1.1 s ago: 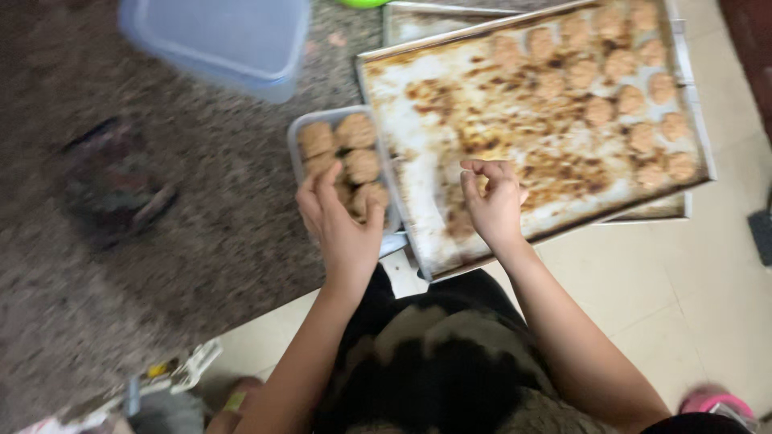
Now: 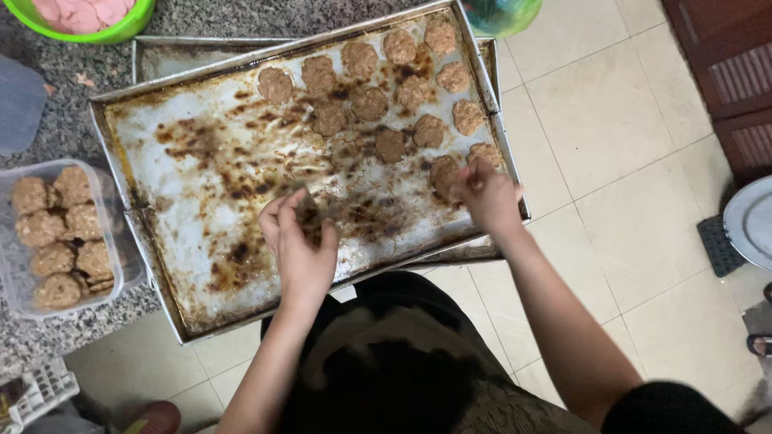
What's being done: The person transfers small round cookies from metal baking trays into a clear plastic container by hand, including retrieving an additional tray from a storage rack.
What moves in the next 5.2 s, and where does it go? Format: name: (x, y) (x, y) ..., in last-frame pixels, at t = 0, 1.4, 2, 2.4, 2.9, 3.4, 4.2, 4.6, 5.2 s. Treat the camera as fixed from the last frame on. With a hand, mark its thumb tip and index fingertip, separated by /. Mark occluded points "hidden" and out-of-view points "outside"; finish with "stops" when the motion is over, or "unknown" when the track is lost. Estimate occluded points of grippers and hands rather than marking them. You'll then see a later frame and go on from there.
small round cookie: (466, 188) (133, 201) outside (26, 277) (42, 271) (57, 269) (64, 262) (63, 257) (83, 261)
small round cookie: (445, 175) (193, 191) (66, 255) (73, 238) (79, 233) stops
left hand: (327, 224)/(300, 192) (47, 280)/outside (60, 258)/(71, 251) (64, 248)/(80, 237) (54, 273)/(50, 264) (53, 271)/(48, 256) (75, 241)/(96, 226) (80, 243)/(96, 225) (53, 252)/(62, 225)
right hand: (453, 189)/(464, 181) (195, 191)/(204, 162) (76, 256)/(92, 232) (91, 267)/(97, 245) (99, 257)/(92, 241) (108, 259)/(92, 252) (94, 281)/(100, 253) (79, 280)/(81, 247) (94, 261)/(105, 230)

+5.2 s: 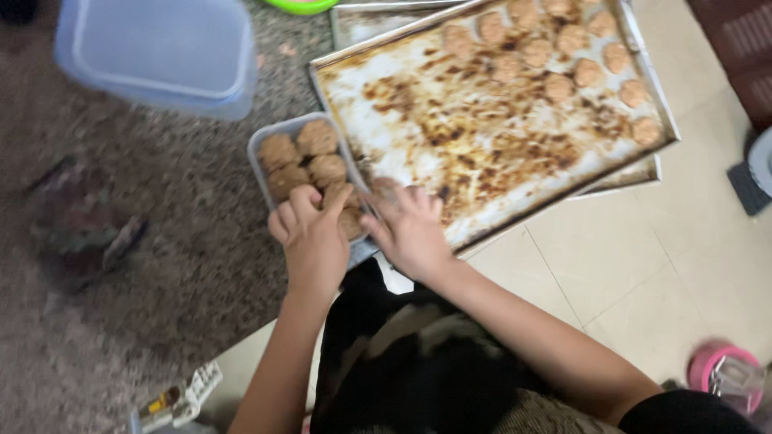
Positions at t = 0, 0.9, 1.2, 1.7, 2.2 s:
small round cookie: (645, 130) (653, 133) (672, 119) (657, 96) (654, 106)
small round cookie: (632, 93) (632, 93) (632, 93) (631, 107) (637, 114)
left hand: (337, 220)/(348, 191) (564, 174)/(570, 137) (579, 172)/(579, 132) (585, 171)/(578, 135) (556, 175)/(547, 137)
right hand: (366, 226)/(366, 199) (636, 149)/(634, 122) (645, 136)/(641, 133) (636, 116)/(625, 94) (629, 121)/(630, 115)

